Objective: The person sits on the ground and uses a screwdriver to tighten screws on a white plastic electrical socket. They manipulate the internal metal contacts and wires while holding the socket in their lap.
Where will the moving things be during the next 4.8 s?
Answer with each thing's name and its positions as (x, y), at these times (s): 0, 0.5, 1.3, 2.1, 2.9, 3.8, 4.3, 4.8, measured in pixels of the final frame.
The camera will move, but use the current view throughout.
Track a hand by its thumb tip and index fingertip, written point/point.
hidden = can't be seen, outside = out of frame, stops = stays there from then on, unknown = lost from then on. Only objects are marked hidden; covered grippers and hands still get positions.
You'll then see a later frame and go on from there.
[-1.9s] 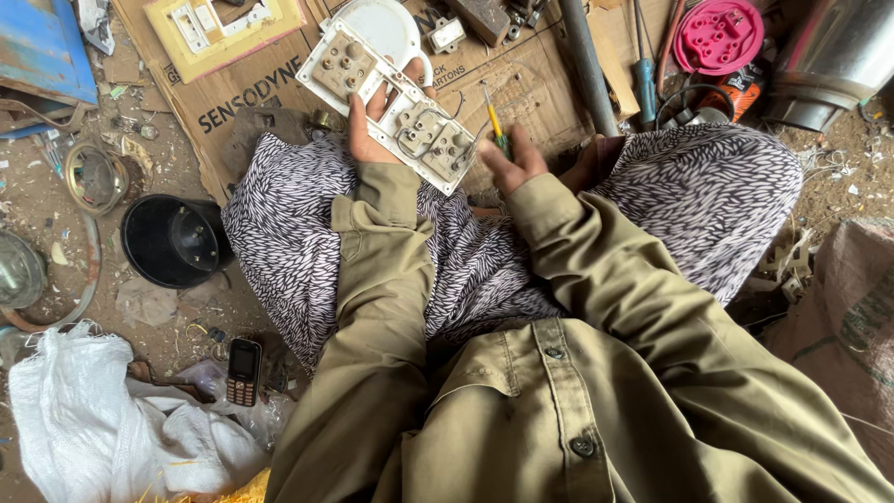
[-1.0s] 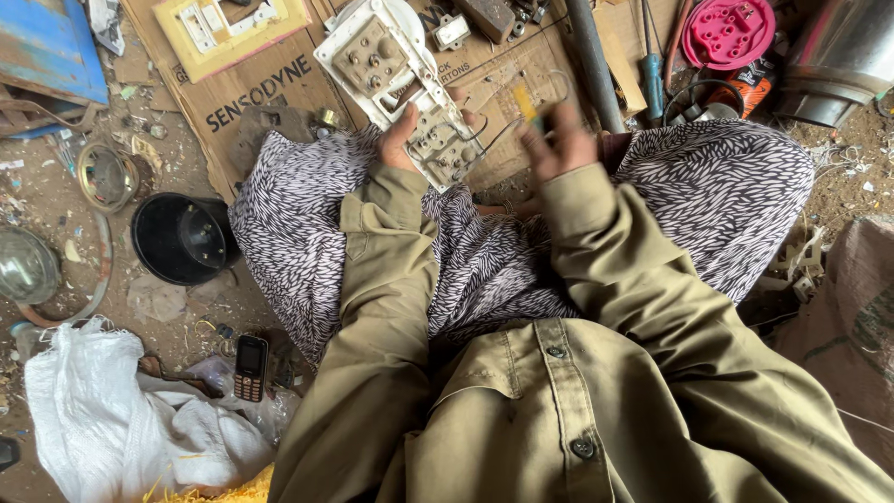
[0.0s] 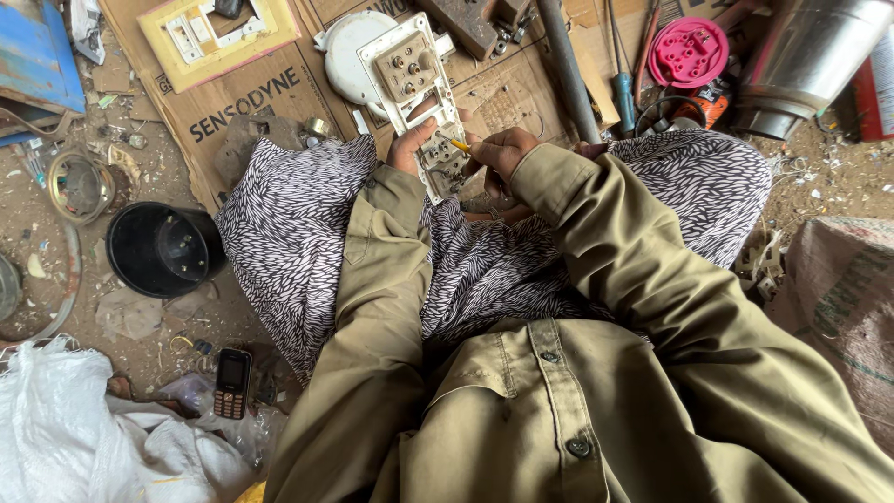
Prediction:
left hand: (426, 119)/(448, 95) (432, 120)/(448, 98) (430, 126)/(461, 130) (432, 123)/(445, 102) stops
right hand: (466, 144)/(463, 176) (499, 186)/(491, 152) (478, 182)/(480, 141) (511, 207)/(490, 130) (469, 177)/(472, 128) (486, 189)/(477, 152) (483, 172)/(468, 135) (476, 148)/(494, 153)

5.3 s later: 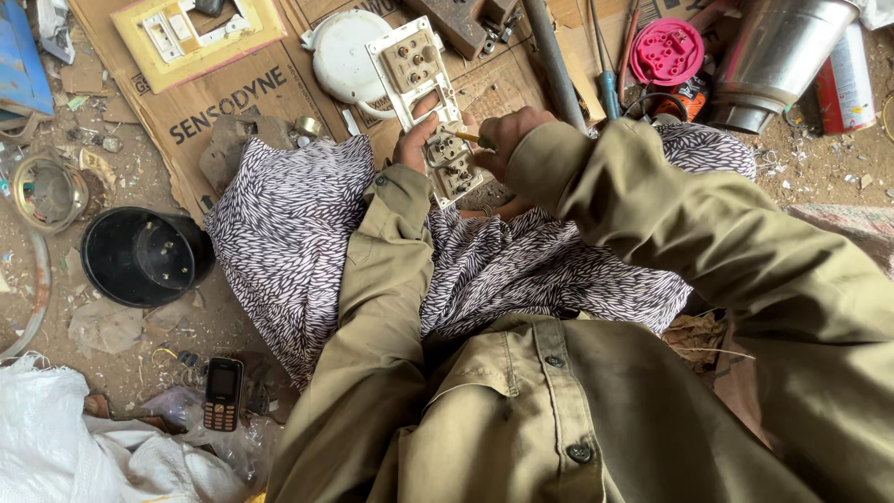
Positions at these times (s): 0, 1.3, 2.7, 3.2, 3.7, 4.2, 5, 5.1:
white plastic electrical socket panel: (426, 110) (424, 108) (421, 106) (424, 108) (416, 113) (415, 110) (397, 95) (394, 96)
yellow and green screwdriver: (476, 140) (476, 132) (473, 126) (475, 125) (474, 130) (494, 113) (481, 121) (483, 132)
left hand: (431, 116)/(448, 89) (428, 113)/(444, 88) (425, 112)/(438, 86) (422, 113)/(433, 93) (417, 118)/(434, 98) (448, 101)/(398, 78) (392, 107)/(411, 78) (393, 108)/(410, 76)
right hand: (494, 226)/(454, 165) (489, 183)/(481, 132) (502, 206)/(506, 137) (485, 147)/(500, 123) (478, 146)/(497, 144) (518, 121)/(506, 110) (491, 124)/(494, 132) (481, 146)/(488, 141)

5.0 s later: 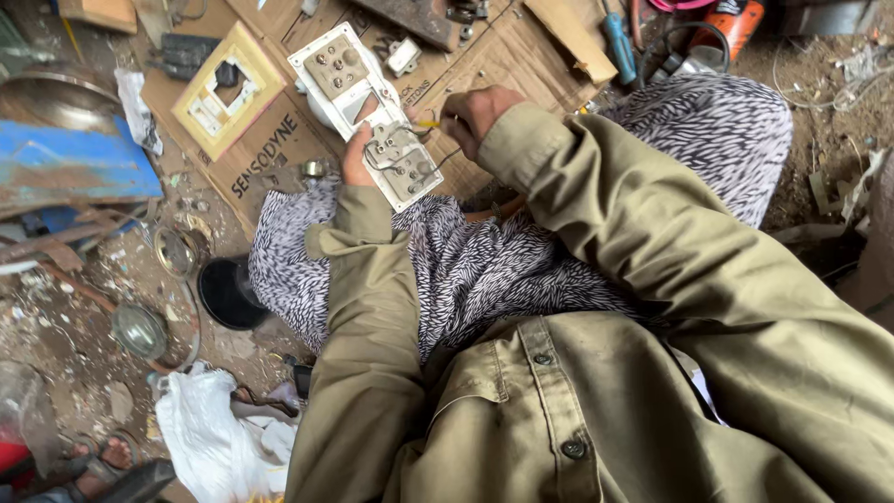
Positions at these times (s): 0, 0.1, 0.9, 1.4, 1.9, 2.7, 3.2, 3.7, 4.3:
white plastic electrical socket panel: (366, 117) (364, 119) (383, 115) (385, 122) (388, 122) (380, 122) stops
yellow and green screwdriver: (439, 123) (443, 134) (427, 158) (441, 164) (425, 172) (437, 163) (426, 161) (429, 167) (422, 161)
left hand: (360, 132)/(378, 94) (363, 132)/(376, 93) (386, 131)/(395, 92) (386, 139)/(403, 101) (395, 132)/(403, 93) (382, 136)/(393, 94) (378, 134)/(385, 92) stops
right hand: (448, 124)/(458, 129) (442, 149)/(454, 140) (450, 184)/(453, 169) (440, 189)/(434, 152) (434, 181)/(449, 169) (435, 172)/(458, 178) (461, 185)/(458, 169) (464, 223)/(440, 178) (468, 221)/(447, 179)

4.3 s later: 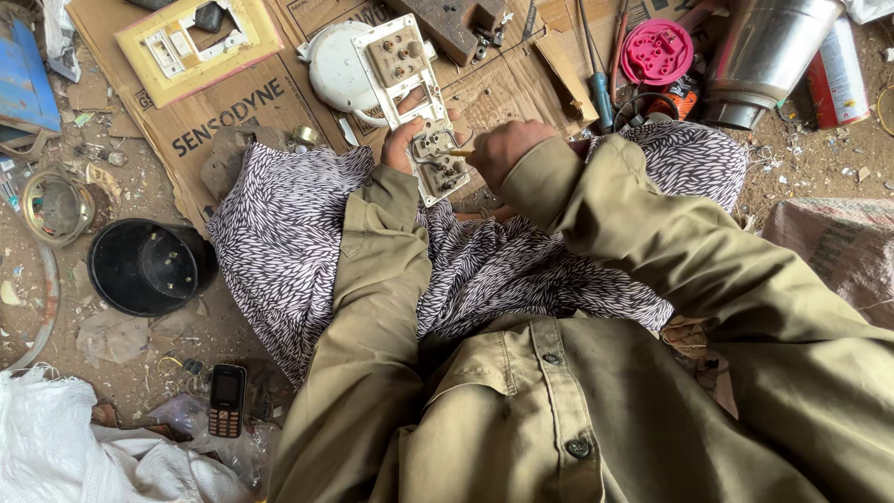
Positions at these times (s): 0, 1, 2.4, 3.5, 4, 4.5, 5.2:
white plastic electrical socket panel: (412, 109) (420, 111) (413, 112) (416, 111) (391, 95) (406, 91) (388, 86)
yellow and green screwdriver: (469, 152) (461, 143) (472, 144) (495, 140) (497, 110) (476, 117) (497, 98)
left hand: (416, 122)/(427, 87) (423, 121)/(434, 89) (418, 121)/(423, 89) (439, 111)/(402, 84) (401, 80)/(402, 75) (411, 98)/(420, 64) (414, 110)/(400, 68)
right hand: (501, 216)/(487, 175) (489, 164)/(465, 128) (509, 206)/(484, 134) (515, 139)/(499, 118) (489, 122)/(502, 108) (463, 160)/(473, 124) (495, 132)/(501, 108)

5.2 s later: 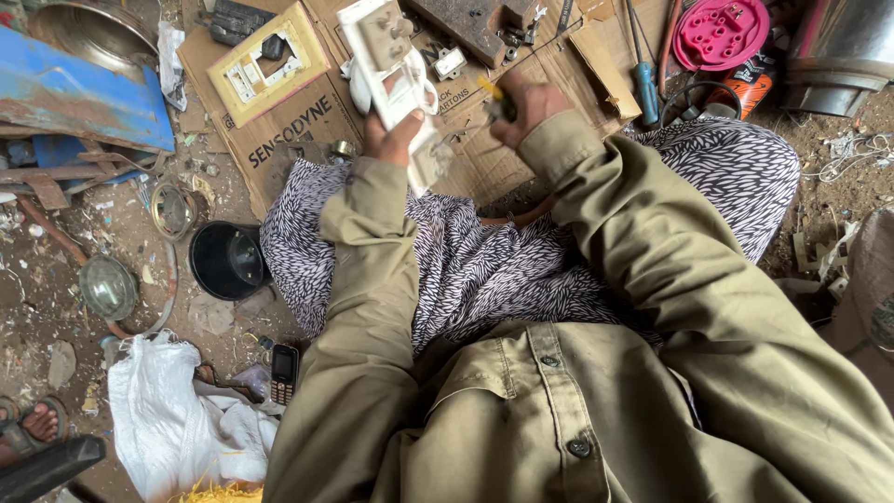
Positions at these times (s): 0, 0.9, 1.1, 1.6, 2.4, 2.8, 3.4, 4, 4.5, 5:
white plastic electrical socket panel: (395, 91) (426, 116) (428, 115) (432, 117) (435, 119) (439, 116) (444, 118) (450, 118) (439, 120) (438, 118)
yellow and green screwdriver: (496, 94) (478, 189) (482, 187) (484, 194) (489, 197) (478, 191) (481, 187) (489, 194) (474, 191) (492, 194)
left hand: (420, 111)/(408, 73) (430, 150)/(437, 104) (432, 157)/(433, 98) (435, 157)/(434, 96) (441, 169)/(443, 101) (441, 167)/(447, 104) (442, 165)/(449, 109) (446, 168)/(457, 111) (437, 161)/(445, 109) (435, 163)/(441, 106)
right hand: (496, 128)/(502, 103) (479, 192)/(479, 204) (486, 192)/(487, 206) (493, 187)/(485, 216) (498, 186)/(493, 217) (480, 198)/(487, 203) (486, 207)/(489, 186) (489, 202)/(488, 206) (498, 206)/(480, 181) (498, 198)/(501, 202)

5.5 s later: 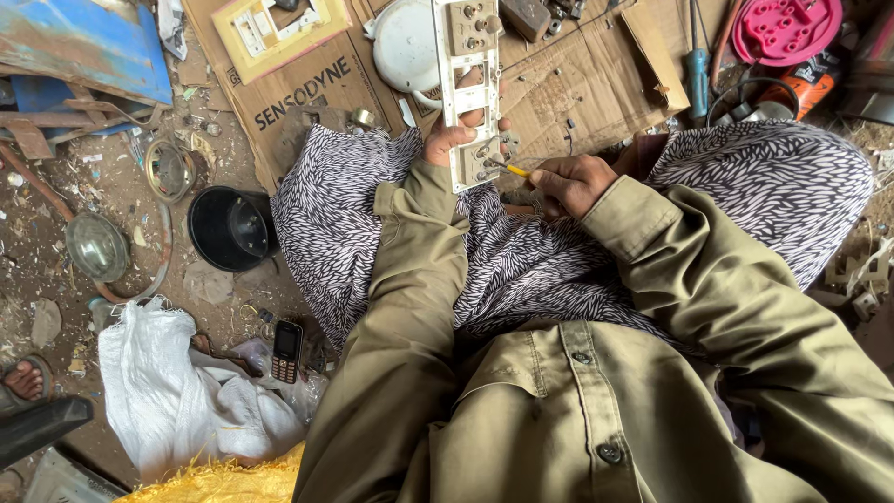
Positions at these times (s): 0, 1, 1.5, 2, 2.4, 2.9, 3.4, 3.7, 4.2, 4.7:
yellow and green screwdriver: (525, 175) (525, 184) (528, 189) (523, 179) (525, 173) (542, 140) (509, 140) (505, 138) (511, 132) (514, 129)
left hand: (465, 139)/(477, 74) (466, 141)/(476, 76) (469, 152)/(483, 79) (475, 149)/(489, 81) (469, 143)/(480, 82) (476, 135)/(484, 92) (478, 127)/(472, 79) (473, 125)/(465, 77) (475, 125)/(466, 75) (469, 126)/(456, 79)
right hand: (532, 176)/(528, 198) (534, 175)/(524, 208) (538, 179)/(531, 211) (523, 190)/(534, 184) (521, 185)/(536, 178) (522, 153)/(536, 148) (491, 153)/(500, 141) (493, 149)/(500, 149) (492, 149)/(497, 136) (488, 156)/(496, 139)

